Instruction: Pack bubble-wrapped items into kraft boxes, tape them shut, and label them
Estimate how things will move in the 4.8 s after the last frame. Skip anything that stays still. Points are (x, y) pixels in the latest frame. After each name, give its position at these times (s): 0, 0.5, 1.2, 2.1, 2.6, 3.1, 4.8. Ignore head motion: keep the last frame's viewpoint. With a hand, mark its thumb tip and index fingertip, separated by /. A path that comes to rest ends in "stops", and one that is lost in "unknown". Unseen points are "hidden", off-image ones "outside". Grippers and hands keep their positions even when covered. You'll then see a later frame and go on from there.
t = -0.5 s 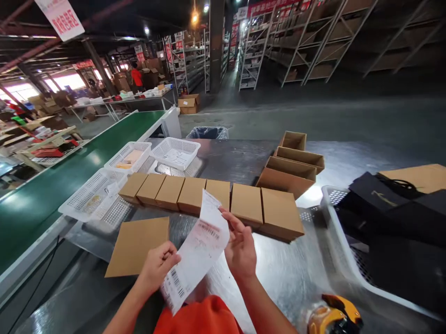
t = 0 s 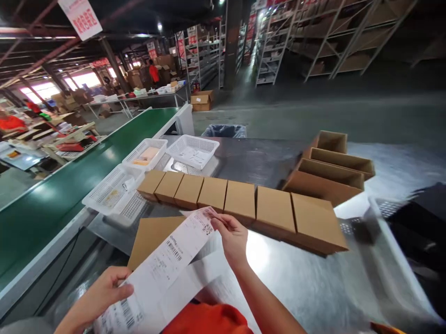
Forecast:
strip of white shipping labels: (159, 274) (168, 263) (216, 231) (260, 272) (249, 259) (241, 248) hidden
left hand: (136, 286)/(132, 297) (166, 256)/(172, 249) (215, 240)/(218, 238) (260, 279)/(249, 292) unknown
right hand: (211, 219)/(214, 216) (192, 235)/(181, 229) (231, 227)/(227, 224) (304, 250)/(293, 263) (323, 229)/(315, 222) (294, 218)/(302, 206) (262, 205)/(262, 194)

